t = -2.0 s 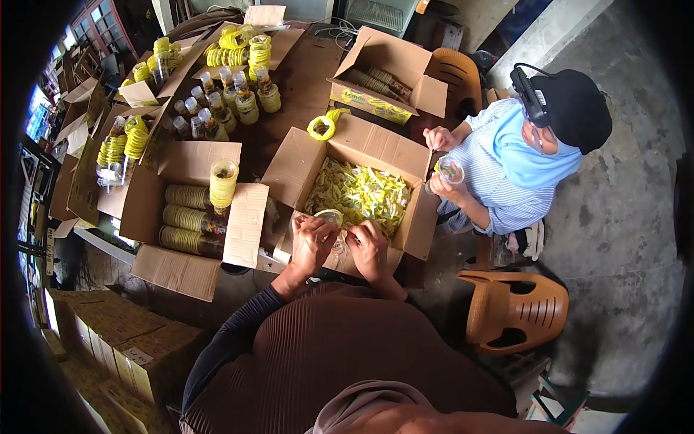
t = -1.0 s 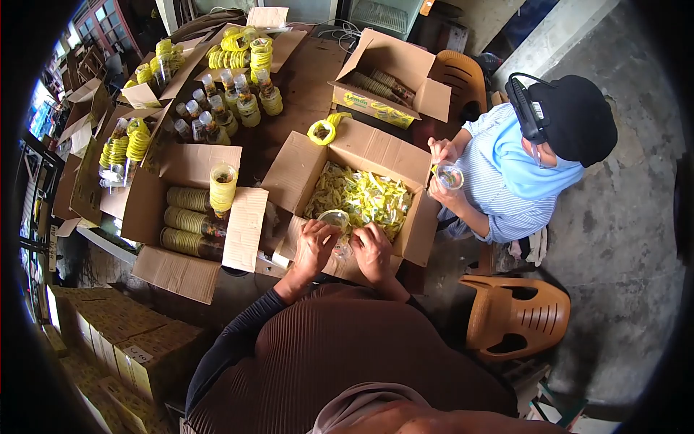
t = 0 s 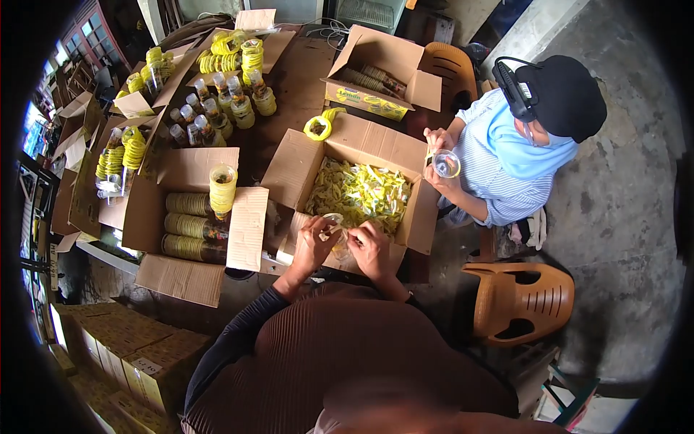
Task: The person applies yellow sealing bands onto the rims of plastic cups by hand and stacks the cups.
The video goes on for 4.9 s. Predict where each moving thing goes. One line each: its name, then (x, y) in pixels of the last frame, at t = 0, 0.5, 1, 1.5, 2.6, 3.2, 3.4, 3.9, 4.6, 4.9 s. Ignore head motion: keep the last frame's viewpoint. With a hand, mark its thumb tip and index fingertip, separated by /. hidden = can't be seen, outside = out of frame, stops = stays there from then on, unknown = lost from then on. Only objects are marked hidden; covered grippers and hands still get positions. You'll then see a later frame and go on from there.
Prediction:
clear plastic cup with yellow rim: (332, 228) (344, 229) (346, 222) (345, 221) (344, 226) (354, 228) (354, 225) (351, 222) (332, 217) (337, 218)
left hand: (335, 228)/(332, 224) (349, 229)/(346, 229) (352, 224)/(350, 221) (349, 227)/(347, 222) (351, 236)/(348, 230) (359, 233)/(355, 231) (358, 230)/(355, 228) (353, 233)/(355, 227) (334, 231)/(336, 226) (336, 233)/(341, 227)
right hand: (351, 235)/(352, 231) (359, 228)/(361, 224) (365, 229)/(368, 224) (367, 228)/(370, 225) (366, 238)/(370, 234) (378, 225)/(382, 224) (376, 232)/(380, 229) (374, 226)/(376, 223) (361, 232)/(364, 225) (354, 225)/(356, 225)

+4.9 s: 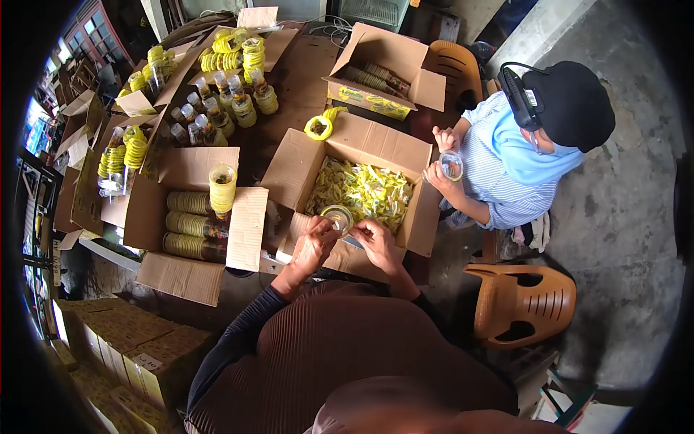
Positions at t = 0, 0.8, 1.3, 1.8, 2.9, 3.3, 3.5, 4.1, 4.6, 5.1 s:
clear plastic cup with yellow rim: (336, 220) (344, 219) (339, 225) (333, 234) (212, 164) (214, 162) (214, 170) (200, 195) hidden hidden
tall stack of yellow-rimmed plastic cups: (221, 192) (221, 192) (221, 192) (221, 192) (221, 192) (221, 192) (221, 192) (209, 208) (211, 208) (197, 202)
left hand: (335, 236)/(340, 230) (340, 234)/(343, 228) (330, 218)/(330, 212) (332, 223)/(326, 198) (219, 163)/(197, 148) (223, 164)/(205, 140) (218, 175)/(207, 150) (214, 193)/(191, 172) (215, 197)/(197, 177) (152, 217)/(145, 198)
right hand: (353, 228)/(355, 228) (360, 218)/(362, 220) (350, 227)/(347, 212) (353, 212)/(355, 204) (378, 217)/(375, 210) (381, 221)/(378, 216) (377, 227)/(374, 221) (368, 231)/(365, 227) (366, 234)/(364, 230) (374, 230)/(371, 221)

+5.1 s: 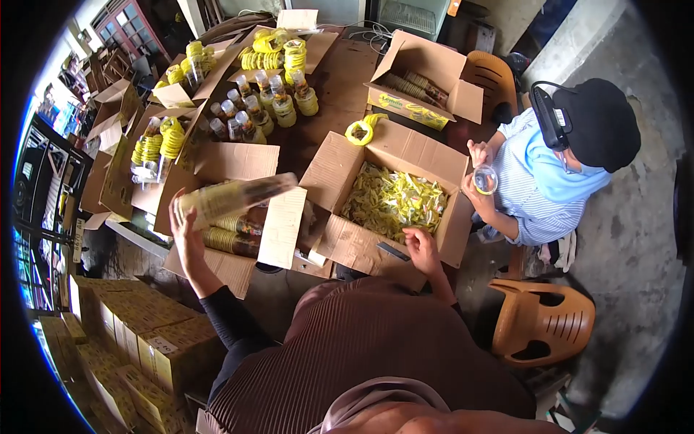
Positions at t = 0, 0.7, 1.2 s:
tall stack of yellow-rimmed plastic cups: (236, 196) (352, 194) (368, 208)
left hand: (190, 207)/(184, 188) (316, 197)/(334, 172) (350, 199)/(357, 180)
right hand: (408, 237)/(405, 228) (393, 239)/(388, 227) (399, 234)/(399, 218)

